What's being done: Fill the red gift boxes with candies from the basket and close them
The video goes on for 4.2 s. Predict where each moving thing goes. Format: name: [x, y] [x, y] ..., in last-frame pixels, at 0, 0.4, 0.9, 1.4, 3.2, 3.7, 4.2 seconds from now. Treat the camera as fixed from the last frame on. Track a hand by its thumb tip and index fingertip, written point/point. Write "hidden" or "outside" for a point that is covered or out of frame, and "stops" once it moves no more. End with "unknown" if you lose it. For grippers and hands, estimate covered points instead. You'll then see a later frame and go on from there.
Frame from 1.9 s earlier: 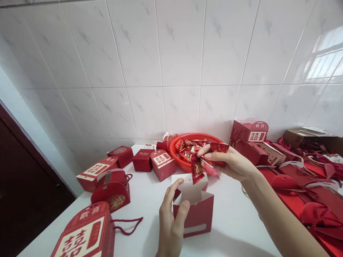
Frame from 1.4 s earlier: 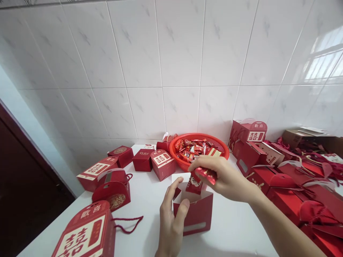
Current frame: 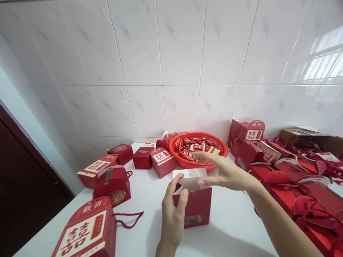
red gift box with clear window: [192, 205] [191, 204] [191, 205] [191, 208] outside outside [333, 179]
red double-happiness gift box with rounded flaps and cord: [87, 230] [87, 230] [87, 230] [87, 230] [87, 230] [87, 230] [81, 243]
left hand: [183, 186]/[181, 174] [180, 182]/[171, 171] [183, 185]/[185, 186] [177, 187]/[182, 181] [188, 192]/[187, 187] [184, 198]/[185, 196] [130, 209]/[118, 202]
right hand: [197, 184]/[190, 157] [199, 186]/[195, 178] [200, 184]/[198, 184] [198, 194]/[193, 184] outside outside unknown

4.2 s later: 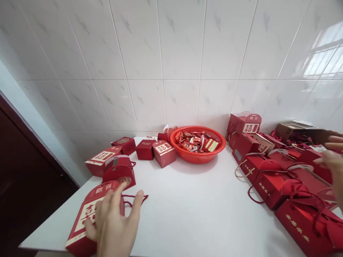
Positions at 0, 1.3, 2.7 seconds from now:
red double-happiness gift box with rounded flaps and cord: [96, 214] [189, 182] [191, 180]
left hand: [137, 189]/[126, 185] [181, 185]/[185, 179] [183, 186]/[174, 172]

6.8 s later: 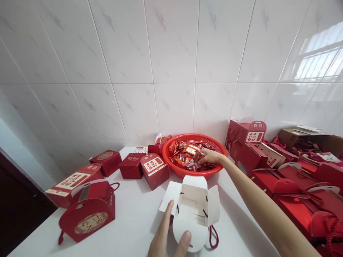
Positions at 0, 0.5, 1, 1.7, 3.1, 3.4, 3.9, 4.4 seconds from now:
red and pink wrapped candies: [204, 155] [204, 143] [196, 175] [196, 204] [197, 214] stops
small red and white wrapped candy: hidden hidden hidden hidden hidden hidden [208, 157] [199, 157]
right hand: [197, 164]/[196, 159] [196, 147]/[200, 148] [186, 173]/[189, 170] [176, 173]/[196, 179] [203, 156]/[205, 153] [204, 157]/[205, 153] [203, 157]/[204, 153] [193, 155]/[193, 152]

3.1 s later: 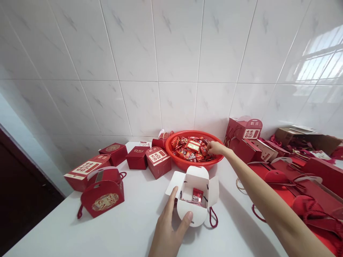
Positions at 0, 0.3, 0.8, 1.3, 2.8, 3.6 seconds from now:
red double-happiness gift box with rounded flaps and cord: [193, 196] [194, 196] [193, 197] [194, 196] [198, 210] [198, 214]
small red and white wrapped candy: hidden hidden [207, 152] [199, 149] hidden hidden
left hand: [186, 208]/[175, 188] [186, 209]/[175, 188] [186, 210]/[176, 188] [187, 210]/[176, 188] [187, 211]/[185, 197] [188, 209]/[193, 198]
right hand: [203, 150]/[204, 148] [203, 152]/[205, 148] [203, 152]/[204, 149] [194, 147]/[194, 145] [203, 191]/[195, 187] [212, 209]/[204, 190]

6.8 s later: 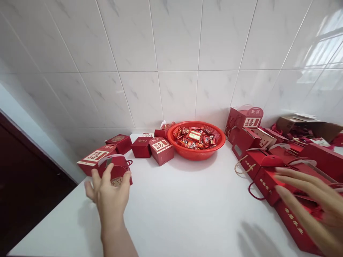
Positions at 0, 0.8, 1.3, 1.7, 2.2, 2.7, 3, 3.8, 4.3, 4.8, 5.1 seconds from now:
red gift box with round gold emblem: [116, 173] [193, 183] [195, 179] [196, 183] [195, 175] [195, 177] [195, 176] [197, 176] stops
left hand: [125, 168]/[112, 164] [186, 197]/[194, 206] [190, 185]/[193, 193] [191, 189]/[182, 171] [191, 187]/[180, 169] [189, 192]/[181, 170] [189, 193]/[182, 170] [190, 194]/[182, 170] stops

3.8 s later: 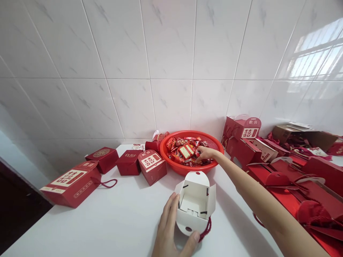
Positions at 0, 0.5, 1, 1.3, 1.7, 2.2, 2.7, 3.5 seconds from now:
bunch of shiny red wrapped candies: hidden hidden [196, 147] [200, 144] [199, 150] [199, 147] [195, 164] [196, 205]
right hand: [193, 156]/[194, 154] [191, 165]/[188, 155] [188, 150]/[189, 149] [191, 144]/[191, 145] [193, 149]/[193, 147] [191, 147]/[192, 144] [195, 170]/[193, 162] [203, 145]/[199, 145]

